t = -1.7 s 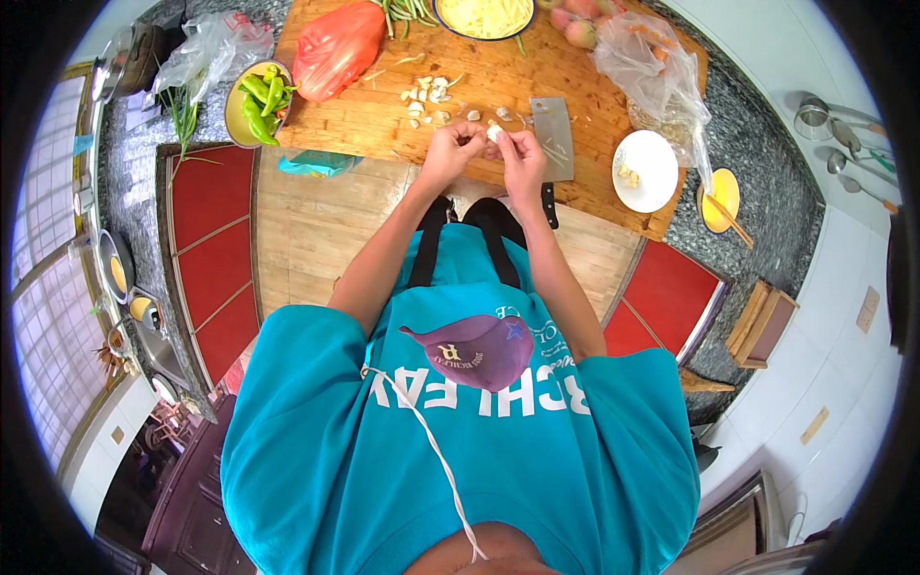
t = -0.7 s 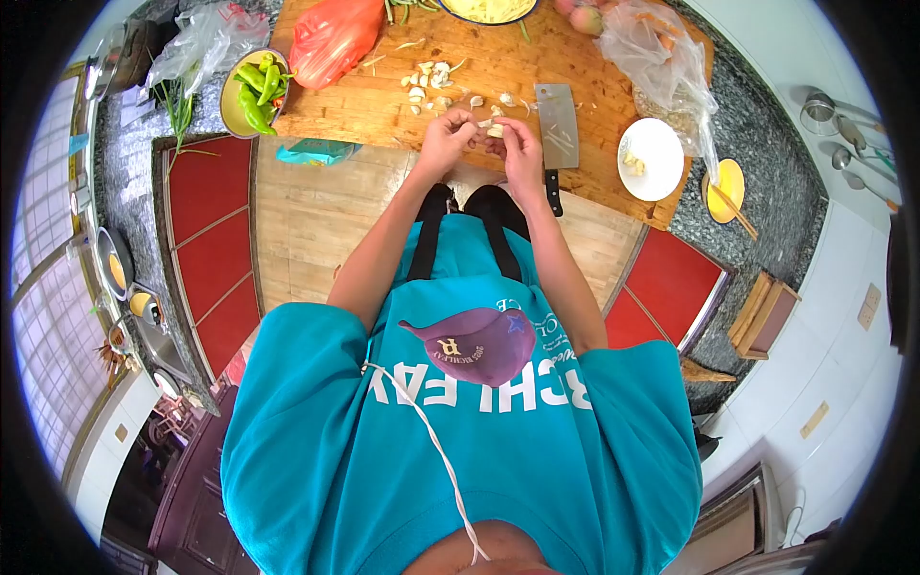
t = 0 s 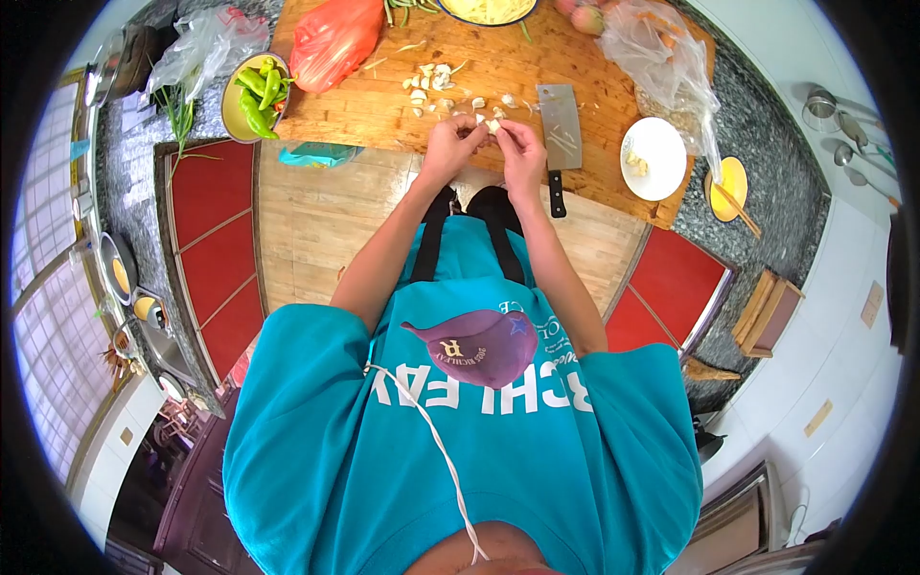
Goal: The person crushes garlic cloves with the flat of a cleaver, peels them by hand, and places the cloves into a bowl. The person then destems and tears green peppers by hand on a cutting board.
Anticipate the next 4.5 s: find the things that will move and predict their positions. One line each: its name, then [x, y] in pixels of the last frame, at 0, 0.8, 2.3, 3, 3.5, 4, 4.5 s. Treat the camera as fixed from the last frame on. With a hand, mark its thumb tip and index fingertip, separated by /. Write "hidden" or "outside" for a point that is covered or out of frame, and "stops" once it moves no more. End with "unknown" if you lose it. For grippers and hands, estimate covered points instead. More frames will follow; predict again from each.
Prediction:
garlic clove: [492, 125] [552, 161] hidden hidden hidden hidden hidden
garlic clove: hidden hidden [475, 103] [488, 114] [510, 112] [519, 115] [518, 120]
left hand: [485, 128]/[484, 137] [548, 159]/[539, 156] [401, 94]/[400, 89] [483, 114]/[484, 105] [504, 110]/[499, 110] [511, 121]/[508, 123] [509, 120]/[512, 127]
right hand: [499, 131]/[500, 123] [558, 158]/[553, 155] [477, 104]/[478, 98] [490, 115]/[490, 117] [514, 110]/[514, 111] [521, 107]/[513, 109] [527, 118]/[519, 111]

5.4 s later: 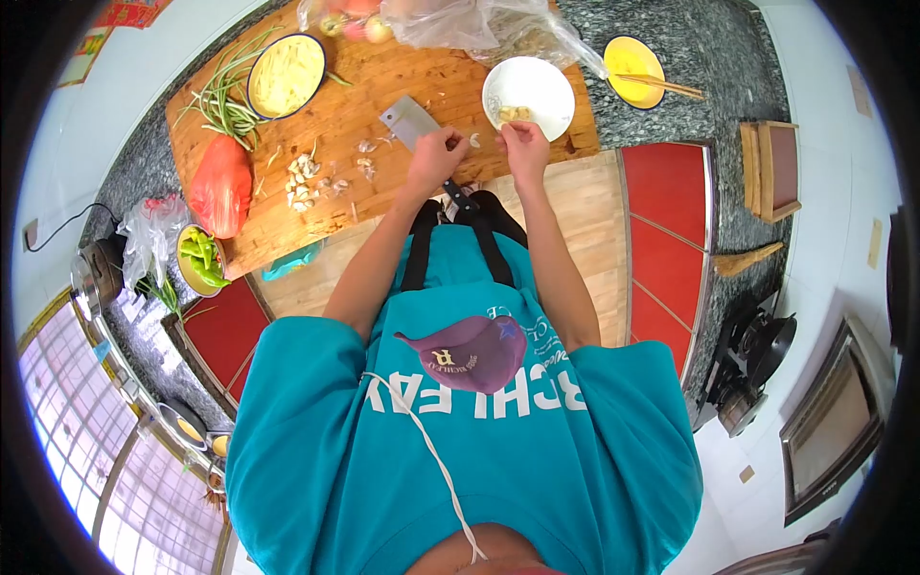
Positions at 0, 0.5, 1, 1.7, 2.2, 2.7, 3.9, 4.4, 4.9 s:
steel cleaver with black handle: [413, 126] [413, 126] [413, 126] [413, 126] [413, 126] [413, 126] [413, 126] [413, 126] [425, 146]
garlic clove: hidden hidden hidden [368, 161] [447, 138] [511, 115] hidden hidden hidden
garlic clove: hidden hidden hidden hidden hidden hidden [297, 191] [361, 173] [396, 169]
left hand: [467, 142]/[462, 142] [419, 150]/[416, 152] [313, 198]/[314, 199] [349, 178]/[347, 179] [441, 139]/[443, 138] [453, 129]/[452, 131] [286, 213]/[284, 210] [314, 189]/[315, 186] [387, 178]/[383, 177]
right hand: [503, 124]/[507, 125] [426, 154]/[427, 153] [351, 178]/[354, 175] [370, 158]/[374, 154] [450, 139]/[451, 134] [514, 120]/[517, 116] [299, 193]/[300, 187] [356, 176]/[367, 171] [446, 189]/[454, 174]

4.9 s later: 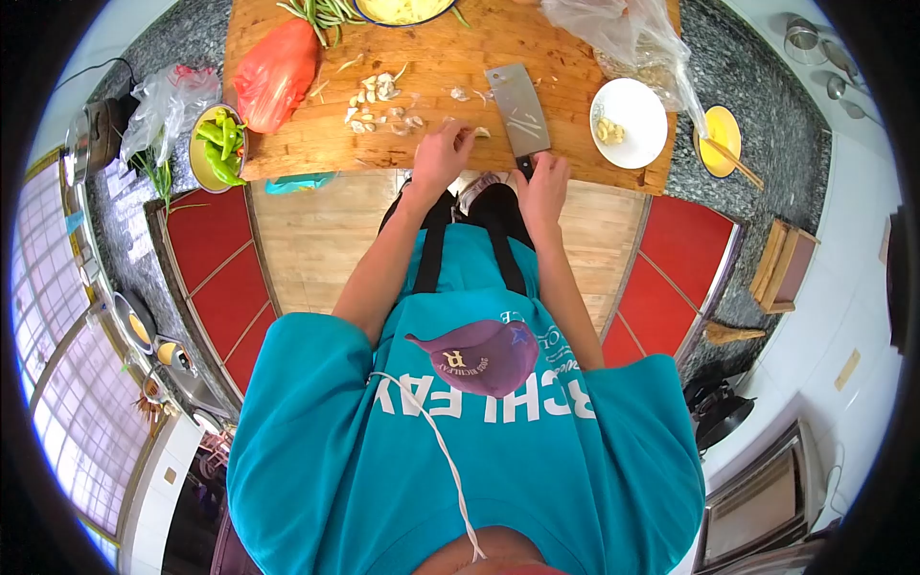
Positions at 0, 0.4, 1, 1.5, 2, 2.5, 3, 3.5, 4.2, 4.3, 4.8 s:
steel cleaver with black handle: [522, 121] [519, 131] [505, 149] [504, 153] [520, 109] stops
garlic clove: [482, 132] [482, 132] hidden hidden [489, 124] [475, 109] [449, 107] [451, 108] [451, 123] stops
left hand: [473, 136]/[468, 132] [478, 119]/[467, 125] [498, 94]/[501, 83] [508, 98]/[515, 82] [486, 126]/[481, 111] [469, 113]/[473, 115] [440, 113]/[446, 118] [440, 117]/[447, 122] [440, 123]/[448, 129] stops
right hand: [523, 171]/[539, 160] [512, 181]/[526, 171] [494, 187]/[513, 186] [489, 185]/[505, 188] [512, 148]/[534, 152] [477, 122]/[480, 108] [451, 112]/[452, 114] [453, 112]/[454, 115] [454, 126]/[456, 127] stops

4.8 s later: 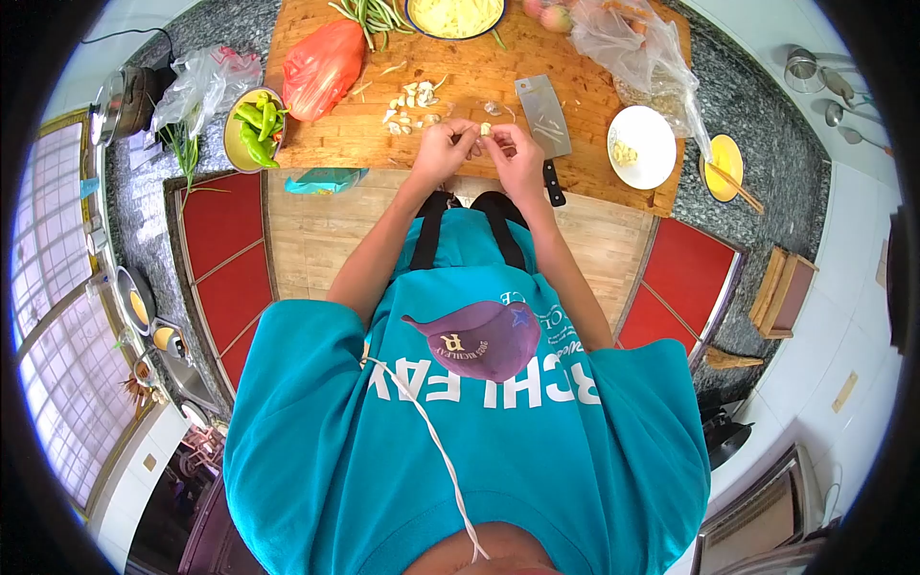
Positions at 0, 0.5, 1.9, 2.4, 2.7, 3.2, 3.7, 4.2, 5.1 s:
garlic clove: [484, 129] [482, 135] [556, 153] [626, 161] hidden hidden hidden hidden hidden
left hand: [476, 128]/[480, 139] [473, 139]/[470, 139] [520, 134]/[517, 141] [596, 147]/[589, 150] [556, 139]/[552, 145] [424, 121]/[418, 126] [390, 108]/[393, 101] [382, 100]/[386, 95] [374, 109]/[377, 104]
right hand: [487, 138]/[494, 133] [489, 146]/[488, 134] [560, 152]/[560, 150] [631, 162]/[630, 160] [585, 145]/[581, 144] [485, 134]/[483, 139] [421, 84]/[421, 78] [418, 90]/[417, 79] [399, 106]/[397, 95]

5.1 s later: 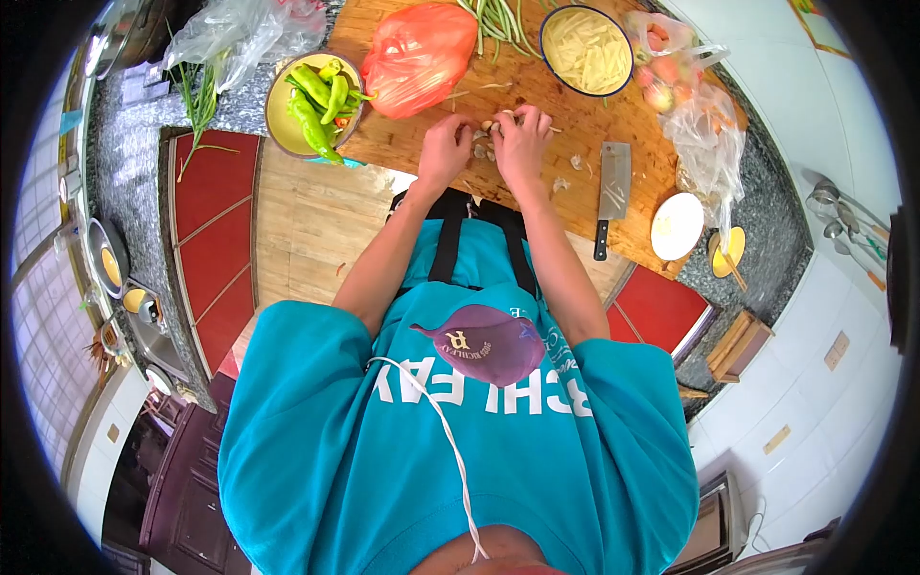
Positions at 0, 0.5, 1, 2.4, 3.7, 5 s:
steel cleaver with black handle: [612, 191] [612, 191] [608, 187] [578, 201] [611, 188] [611, 188]
garlic clove: [492, 126] [564, 172] [590, 194] hidden [554, 172] [578, 165]
left hand: [469, 126]/[471, 121] [508, 142]/[511, 135] [571, 193]/[573, 187] [603, 163]/[611, 152] [549, 168]/[546, 170] [573, 171]/[567, 167]
right hand: [496, 132]/[499, 121] [560, 174]/[570, 176] [595, 232]/[610, 229] [568, 243]/[575, 242] [556, 177]/[560, 179] [573, 171]/[577, 166]

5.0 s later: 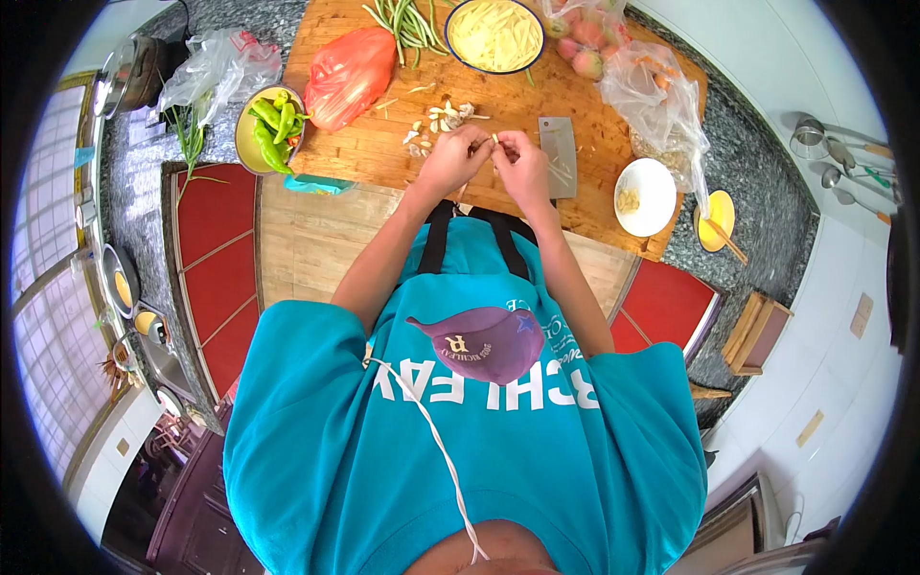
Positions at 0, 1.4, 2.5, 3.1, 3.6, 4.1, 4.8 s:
garlic clove: [494, 138] [536, 165] hidden hidden hidden hidden hidden
garlic clove: hidden hidden hidden hidden [448, 109] [476, 139] [535, 173]
left hand: [490, 145]/[485, 143] [529, 169]/[522, 167] [556, 179]/[542, 181] [418, 149]/[416, 142] [409, 130]/[407, 123] [470, 143]/[471, 143] [535, 173]/[531, 166]
right hand: [494, 146]/[499, 142] [541, 172]/[535, 173] [604, 199]/[601, 200] [474, 165]/[480, 171] [449, 114]/[453, 111] [480, 140]/[479, 142] [545, 223]/[562, 219]

